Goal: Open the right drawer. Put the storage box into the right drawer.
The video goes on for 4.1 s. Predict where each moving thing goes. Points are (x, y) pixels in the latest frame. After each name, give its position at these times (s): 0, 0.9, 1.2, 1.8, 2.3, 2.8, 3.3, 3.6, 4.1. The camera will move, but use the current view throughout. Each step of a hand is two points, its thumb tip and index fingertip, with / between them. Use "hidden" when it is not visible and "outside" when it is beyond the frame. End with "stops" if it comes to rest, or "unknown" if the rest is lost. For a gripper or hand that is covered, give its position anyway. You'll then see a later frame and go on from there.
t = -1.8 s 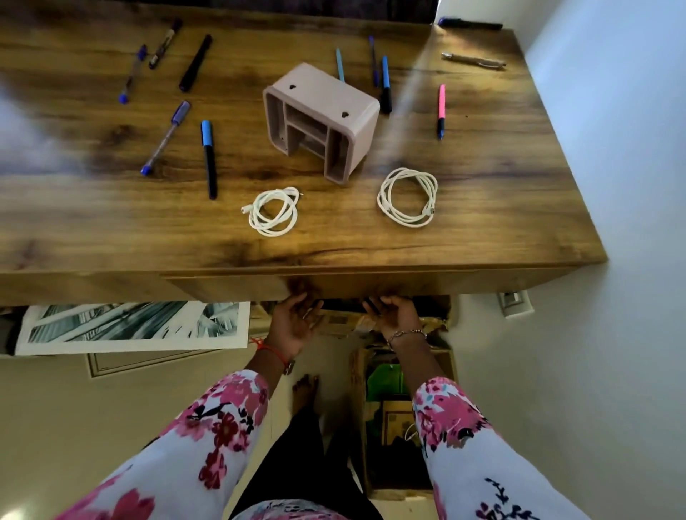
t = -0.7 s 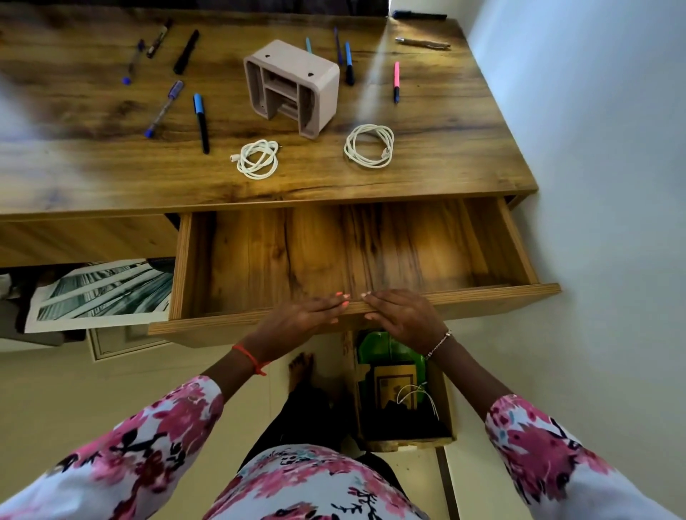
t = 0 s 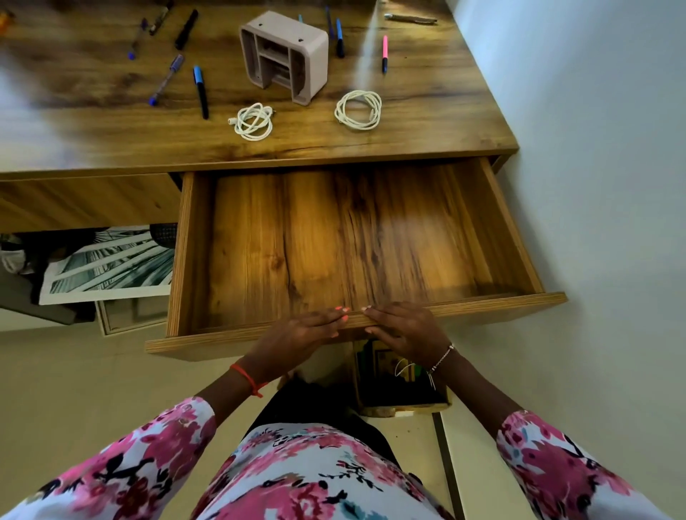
wooden drawer: (352, 249) (353, 277) (358, 285) (360, 289) (358, 294) stops
left hand: (329, 337)/(349, 316) (344, 427)/(358, 393) (341, 444)/(359, 419) (326, 455)/(345, 417) (232, 395)/(238, 340) (130, 317)/(144, 258) (38, 208)/(80, 166) (40, 165)/(83, 132) (115, 147)/(146, 122)
right hand: (368, 326)/(363, 306) (379, 413)/(378, 381) (381, 432)/(383, 401) (378, 415)/(412, 448) (269, 354)/(283, 338) (184, 292)/(209, 282) (127, 195)/(151, 198) (128, 154)/(155, 162) (221, 81)/(246, 43)

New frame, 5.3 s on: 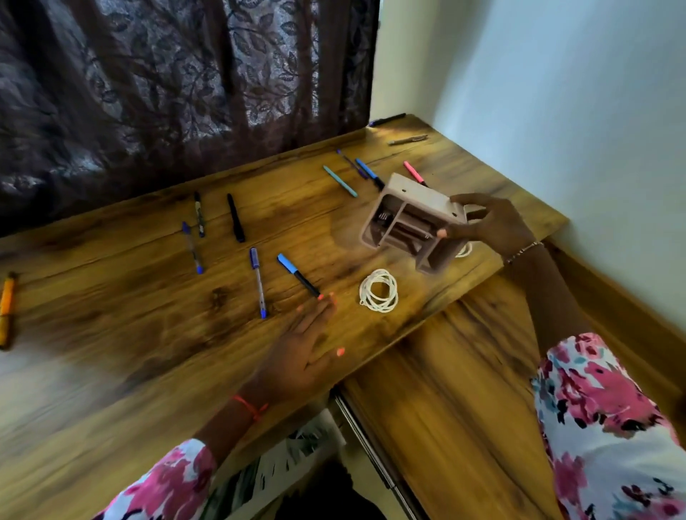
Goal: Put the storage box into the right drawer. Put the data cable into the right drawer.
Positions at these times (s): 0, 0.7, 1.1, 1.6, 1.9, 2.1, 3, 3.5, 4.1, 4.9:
pink storage box with compartments: (414, 223) (445, 417) (427, 400) (420, 394) stops
small coiled white cable: (378, 291) (378, 291) (378, 291) (378, 291) (378, 291) (382, 292) (463, 350) stops
large coiled white cable: (463, 248) (463, 248) (463, 248) (463, 248) (463, 248) (463, 248) (463, 248) (463, 248) (461, 259) (477, 490)
left hand: (348, 347)/(337, 295) (416, 438)/(414, 368) (410, 424)/(400, 364) (406, 403)/(406, 356) (373, 371)/(378, 326) (371, 369)/(378, 327) (405, 333)/(407, 296) (405, 332)/(407, 296) (403, 329)/(405, 293) (441, 461)/(470, 424)
right hand: (438, 232)/(448, 198) (469, 424)/(469, 418) (449, 403)/(448, 404) (459, 356)/(460, 364) (399, 285)/(415, 307) (380, 291)/(392, 301) (467, 350)/(473, 354) (477, 256)/(488, 243) (465, 281)/(462, 277) outside/(483, 517)

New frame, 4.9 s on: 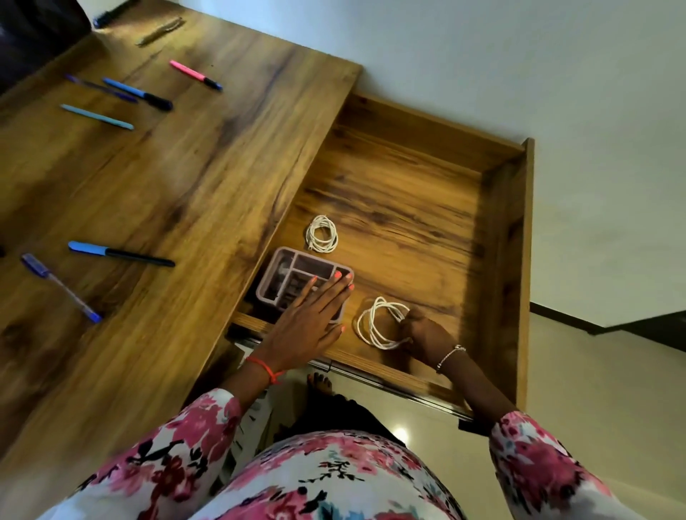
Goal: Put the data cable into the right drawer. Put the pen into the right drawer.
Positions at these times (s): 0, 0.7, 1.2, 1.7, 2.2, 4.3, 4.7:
clear pen with dark blue cap: (61, 287) (61, 287) (61, 287) (32, 289) (29, 239) outside (91, 353)
black pen with light blue cap: (121, 253) (121, 253) (121, 253) (121, 253) (81, 252) outside (39, 369)
left hand: (343, 323)/(350, 282) (214, 310)/(200, 264) (0, 440)/outside outside outside outside outside
right hand: (399, 345)/(395, 336) (318, 288)/(302, 282) (97, 315)/(88, 308) (28, 319)/(49, 294) (45, 262)/(72, 248) outside (61, 358)/(49, 373)

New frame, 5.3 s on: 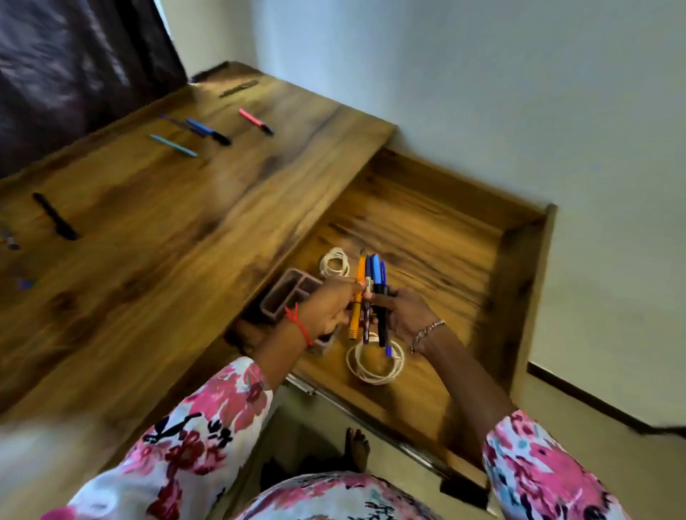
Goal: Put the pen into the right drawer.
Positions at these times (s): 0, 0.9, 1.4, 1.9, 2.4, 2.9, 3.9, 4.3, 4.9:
clear pen with dark blue cap: (386, 308) (402, 296) (422, 308) (432, 317) (436, 325) (445, 323) hidden hidden hidden
black pen with light blue cap: (379, 300) (402, 291) (420, 310) stops
orange pen: (357, 296) (381, 282) (387, 285) stops
cream and navy pen: (368, 297) (392, 302) (400, 295) stops
thin clear blue ballpoint pen: (13, 268) (13, 268) (13, 268) (13, 268) (13, 268) (13, 268) (13, 268) (13, 268) outside
left hand: (355, 283)/(361, 287) (376, 289)/(379, 289) (384, 292)/(379, 289) (401, 308)/(407, 284) (416, 325)/(423, 296) (420, 317)/(429, 287) (100, 285)/(97, 271) (39, 282)/(19, 269) outside/(5, 272)
right hand: (363, 300)/(363, 297) (393, 295)/(397, 296) (420, 298)/(419, 306) (430, 303)/(433, 309) (439, 320)/(439, 316) (445, 308)/(444, 310) (202, 238)/(205, 239) (124, 225)/(126, 222) (61, 217)/(72, 200)

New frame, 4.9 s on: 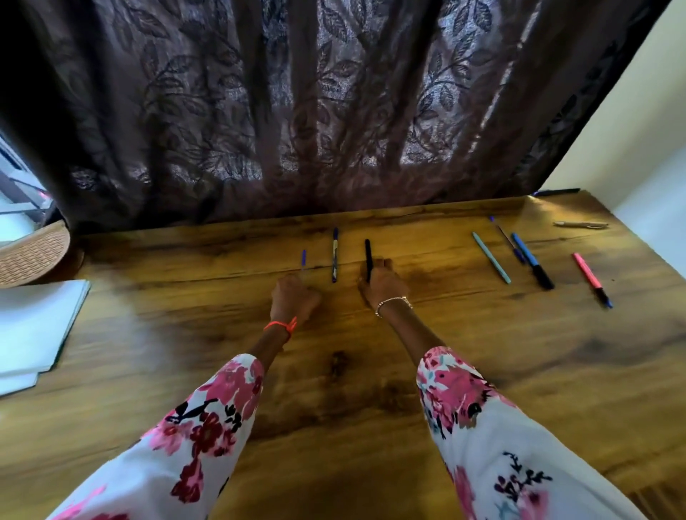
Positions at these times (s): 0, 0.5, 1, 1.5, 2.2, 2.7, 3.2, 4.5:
thin clear blue ballpoint pen: (302, 274) (291, 271) (339, 312) (543, 473) outside outside outside hidden
black pen: (369, 263) (330, 255) (384, 313) outside outside outside outside outside
cream and navy pen: (334, 255) (331, 250) (371, 294) (596, 467) outside outside stops
left hand: (309, 293)/(308, 299) (295, 286)/(292, 289) (337, 336)/(351, 335) (532, 500)/(529, 480) outside outside outside outside
right hand: (364, 275)/(377, 261) (326, 265)/(337, 266) (370, 322)/(375, 335) (592, 516)/outside outside outside outside outside

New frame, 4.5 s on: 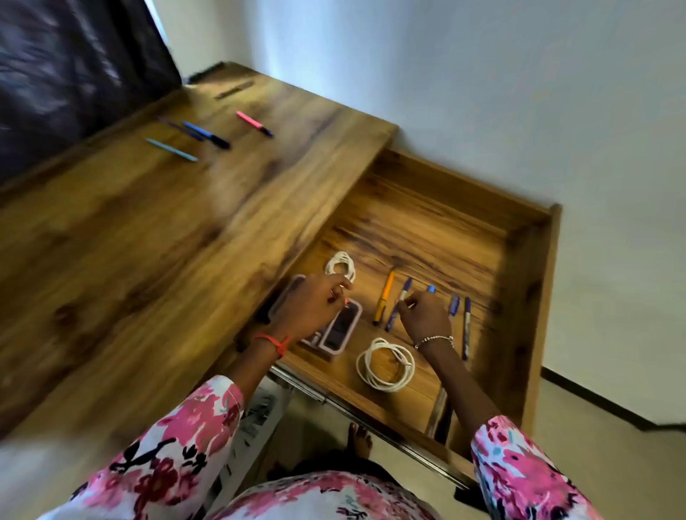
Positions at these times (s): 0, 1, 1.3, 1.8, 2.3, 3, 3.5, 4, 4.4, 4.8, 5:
thick blue and black pen: (207, 135) (207, 135) (194, 133) (192, 139) (186, 169) (352, 184) (381, 240) (353, 235) (370, 235) (363, 242) (367, 240)
thin clear blue ballpoint pen: (182, 129) (182, 129) (182, 129) (166, 129) (149, 147) (329, 148) (367, 218) (368, 215) (368, 212) (359, 221) (358, 220)
teal pen: (171, 150) (171, 150) (171, 150) (171, 150) (142, 148) (321, 159) (358, 218) (342, 199) (337, 197) stops
left hand: (345, 296)/(351, 288) (164, 213)/(142, 193) (159, 207)/(144, 186) (150, 202)/(139, 184) (150, 202)/(137, 186) (153, 212)/(134, 194) (318, 214)/(317, 192) stops
right hand: (397, 299)/(402, 305) (223, 157)/(228, 163) (193, 128)/(196, 129) (177, 124)/(187, 117) (146, 149)/(156, 142) (328, 163)/(325, 175) (362, 223)/(363, 232) (341, 216)/(345, 226) (361, 213)/(361, 225) (353, 229)/(359, 226) (358, 221)/(361, 225)

